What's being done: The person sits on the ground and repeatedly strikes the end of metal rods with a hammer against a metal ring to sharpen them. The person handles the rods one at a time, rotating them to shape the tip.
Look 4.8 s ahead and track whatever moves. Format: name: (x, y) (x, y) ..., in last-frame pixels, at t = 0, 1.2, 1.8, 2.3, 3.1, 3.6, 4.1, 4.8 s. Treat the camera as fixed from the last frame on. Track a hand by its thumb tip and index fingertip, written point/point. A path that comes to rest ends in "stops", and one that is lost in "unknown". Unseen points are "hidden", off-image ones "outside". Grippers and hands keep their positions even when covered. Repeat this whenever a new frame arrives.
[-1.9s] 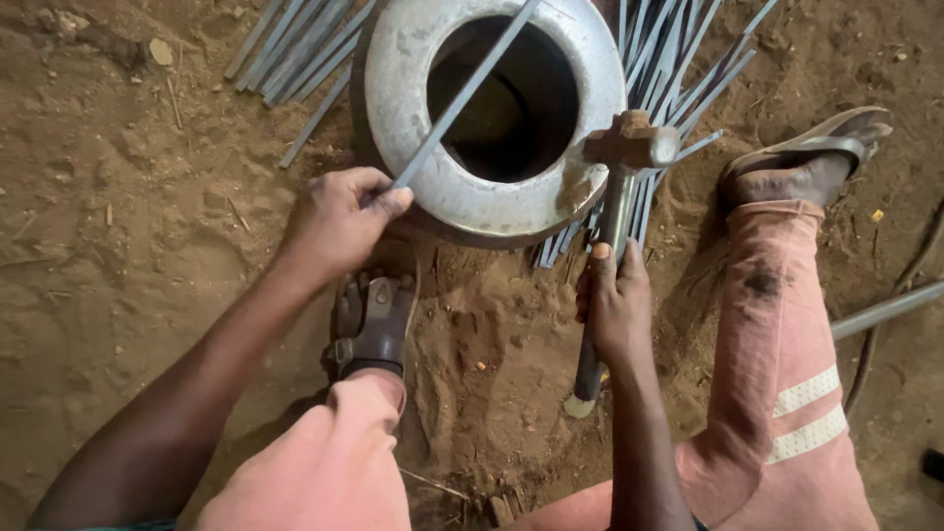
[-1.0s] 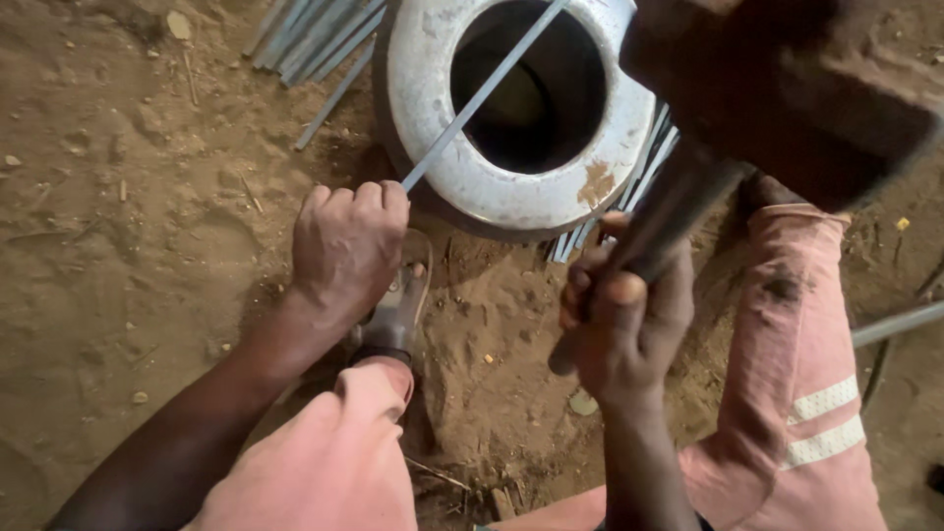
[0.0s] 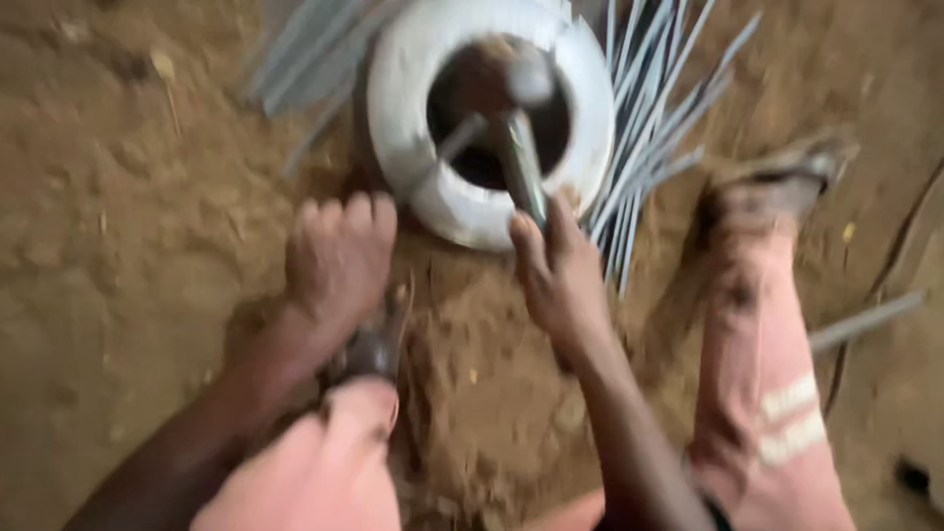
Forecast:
hammer with metal handle: (522, 170) (612, 227) (627, 206) (626, 205) (626, 206) (620, 215) (614, 226) (642, 165)
square metal rod: (475, 125) (594, 144) (617, 135) (619, 137) (612, 150) (604, 156) (540, 157) (533, 138)
left hand: (396, 214)/(391, 210) (619, 260)/(607, 269) (633, 211)/(631, 224) (628, 212)/(635, 235) (620, 225)/(658, 221) (627, 243)/(643, 249) (522, 276)/(523, 279) (510, 249)/(495, 274)
right hand: (521, 212)/(531, 200) (594, 263)/(592, 261) (570, 247)/(559, 269) (571, 245)/(556, 263) (610, 254)/(584, 242) (599, 273)/(582, 269) (598, 254)/(592, 264) (630, 170)/(625, 176)

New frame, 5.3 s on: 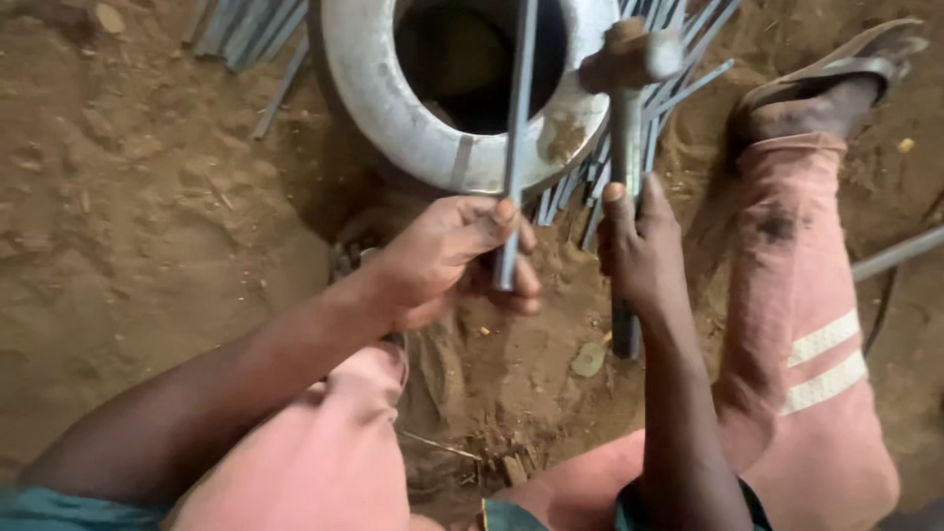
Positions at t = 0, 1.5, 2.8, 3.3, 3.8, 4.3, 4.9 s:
hammer with metal handle: (625, 155) (751, 125) (632, 146) (636, 130) (643, 122) (638, 126) (633, 151)
square metal rod: (521, 96) (500, 106) (569, 90) (585, 87) (596, 90) (583, 95) (575, 106)
left hand: (495, 211)/(515, 250) (484, 245)/(479, 269) (552, 157)/(610, 226) (583, 145)/(636, 217) (586, 144)/(665, 201) (581, 135)/(619, 186) (577, 162)/(599, 216)
right hand: (613, 185)/(612, 202) (744, 153)/(704, 130) (644, 201)/(617, 214) (683, 219)/(646, 222) (717, 207)/(669, 195) (712, 208)/(657, 194) (623, 180)/(613, 180)

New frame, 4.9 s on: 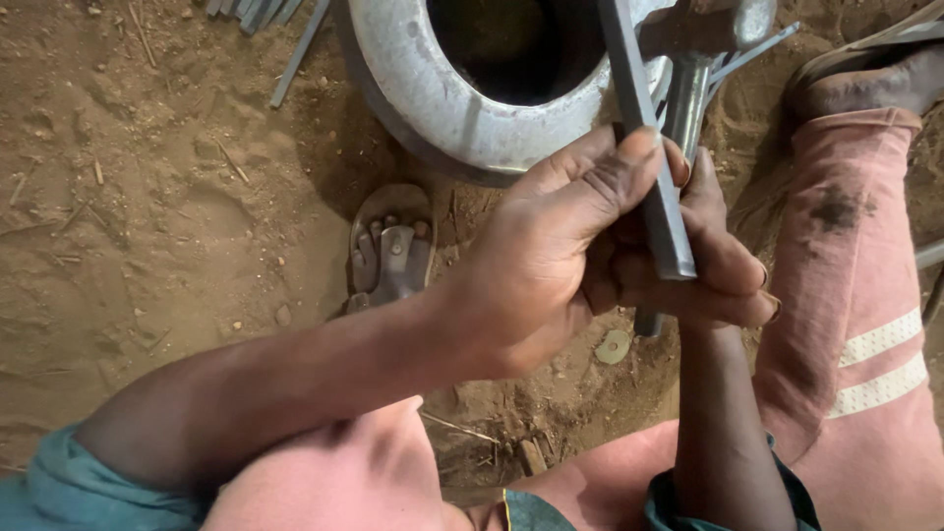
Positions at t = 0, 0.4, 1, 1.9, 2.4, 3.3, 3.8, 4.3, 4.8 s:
hammer with metal handle: (683, 125) (687, 110) (694, 83) (698, 98) (709, 35) (688, 104) (684, 102) (770, 96) (843, 88)
square metal rod: (628, 71) (630, 67) (637, 38) (515, 59) (508, 40) (636, 33) (627, 41) (547, 52) (540, 48)
left hand: (627, 141)/(651, 206) (610, 134)/(652, 207) (619, 98)/(665, 172) (511, 178)/(502, 215) (503, 182)/(497, 215) (619, 117)/(677, 214) (618, 110)/(685, 211) (526, 181)/(511, 214) (510, 181)/(517, 212)
right hand: (670, 160)/(656, 159) (769, 177)/(727, 160) (776, 152)/(742, 142) (687, 141)/(655, 147) (686, 66)/(670, 91) (704, 133)/(699, 221) (692, 154)/(686, 224) (754, 149)/(699, 143) (807, 177)/(733, 153)

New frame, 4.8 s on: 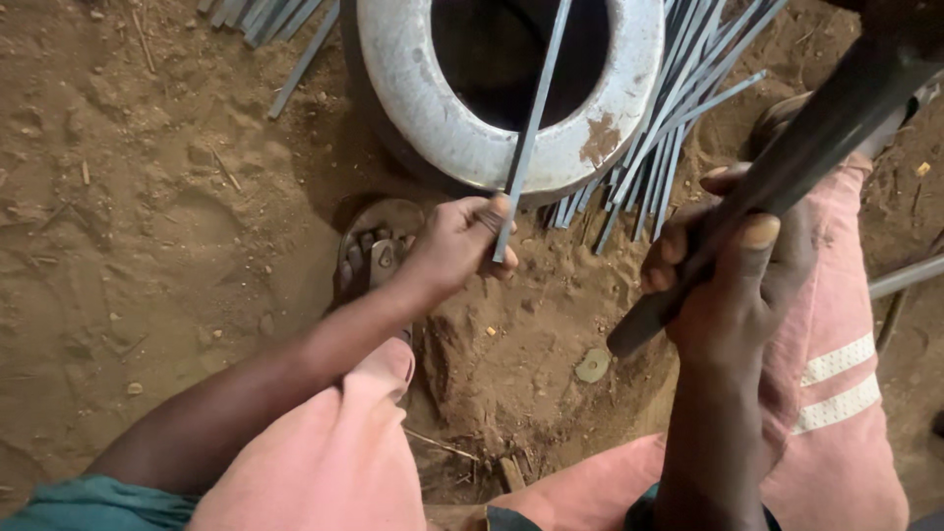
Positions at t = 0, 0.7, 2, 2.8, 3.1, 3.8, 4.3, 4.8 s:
hammer with metal handle: (804, 148) (795, 157) (669, 189) (680, 174) (682, 171) (678, 167) (665, 184) (669, 173)
square metal rod: (543, 86) (545, 92) (631, 92) (647, 90) (644, 93) (637, 96) (609, 105) (610, 98)
left hand: (509, 203)/(512, 232) (524, 219)/(527, 237) (647, 157)/(647, 185) (647, 126)/(686, 169) (638, 124)/(691, 155) (642, 138)/(668, 175) (599, 155)/(629, 190) (578, 139)/(629, 178)
right hand: (775, 219)/(712, 193) (749, 227)/(708, 198) (638, 222)/(623, 218) (631, 221)/(612, 228) (630, 223)/(614, 228) (629, 222)/(613, 225) (640, 215)/(626, 205) (634, 215)/(613, 226)

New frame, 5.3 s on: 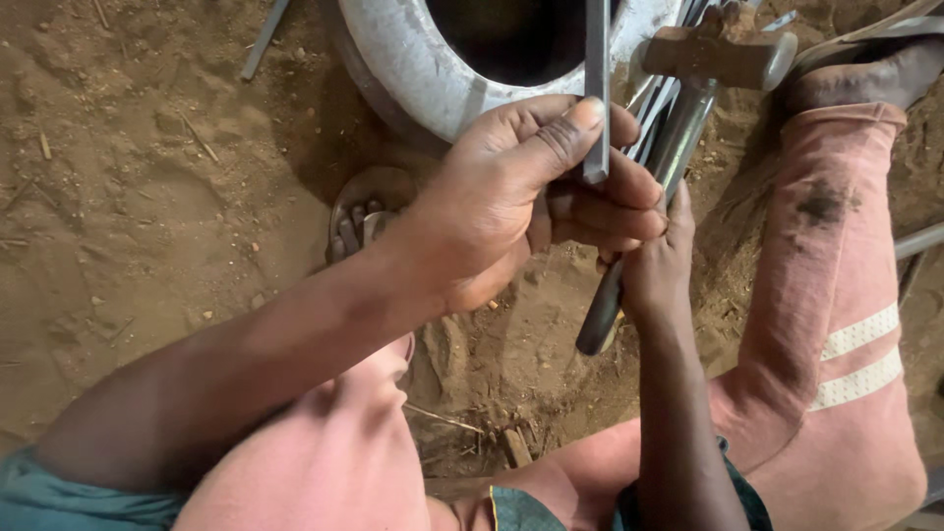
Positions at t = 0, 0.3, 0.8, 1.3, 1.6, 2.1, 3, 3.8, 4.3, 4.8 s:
hammer with metal handle: (677, 145) (675, 144) (677, 144) (678, 145) (674, 143) (673, 143) (628, 24) (691, 104) (677, 94) (685, 96)
square metal rod: (597, 44) (592, 46) (529, 42) (529, 42) (526, 42) (522, 43) (514, 14) (560, 21) (595, 22) (596, 27)
left hand: (576, 103)/(622, 141) (573, 115)/(614, 150) (509, 145)/(523, 163) (503, 137)/(528, 170) (502, 138)/(526, 174) (494, 133)/(520, 166) (501, 146)/(508, 188) (535, 88)/(585, 139) (566, 53)/(633, 124) (552, 51)/(664, 81)
right hand: (643, 190)/(635, 173) (656, 182)/(631, 180) (652, 182)/(631, 186) (653, 182)/(632, 184) (654, 182)/(632, 187) (652, 183)/(631, 187) (672, 68)/(685, 37) (665, 134)/(665, 143) (645, 131)/(636, 122) (622, 153)/(610, 144)

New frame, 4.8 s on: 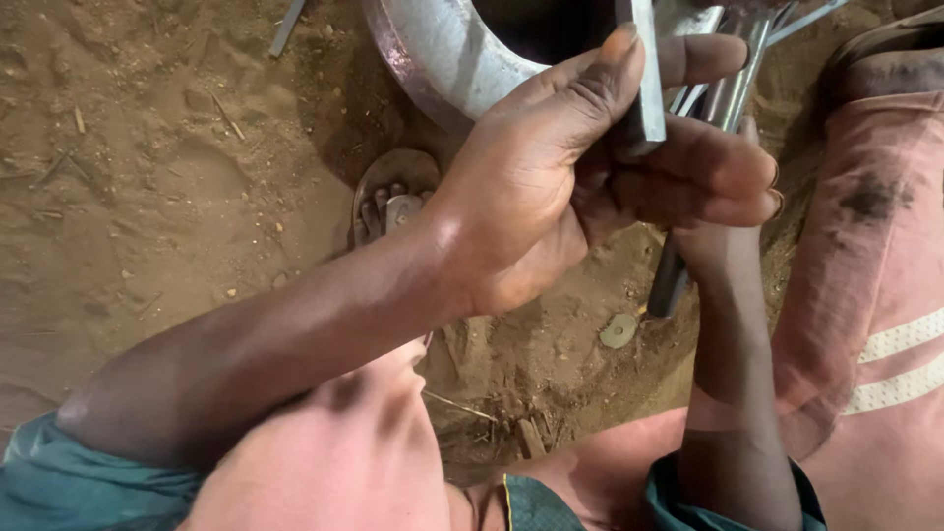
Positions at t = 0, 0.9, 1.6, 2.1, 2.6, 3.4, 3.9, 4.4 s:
hammer with metal handle: (727, 91) (592, 327) (560, 302) (558, 314) (551, 307) (516, 263) (530, 285) (576, 294)
square metal rod: (637, 18) hidden (767, 20) stops
square metal rod: (291, 21) (291, 21) (291, 21) outside outside hidden hidden outside
left hand: (595, 40)/(711, 73) (654, 249)/(637, 225) outside outside outside (458, 181)/(468, 184) (610, 251)/(625, 242) (504, 214)/(508, 203)
right hand: (657, 148)/(644, 139) (588, 333)/(576, 343) (557, 310)/(544, 321) (553, 317)/(542, 326) (544, 306)/(537, 317) (521, 244)/(513, 264) (533, 253)/(526, 275) (594, 265)/(571, 286)

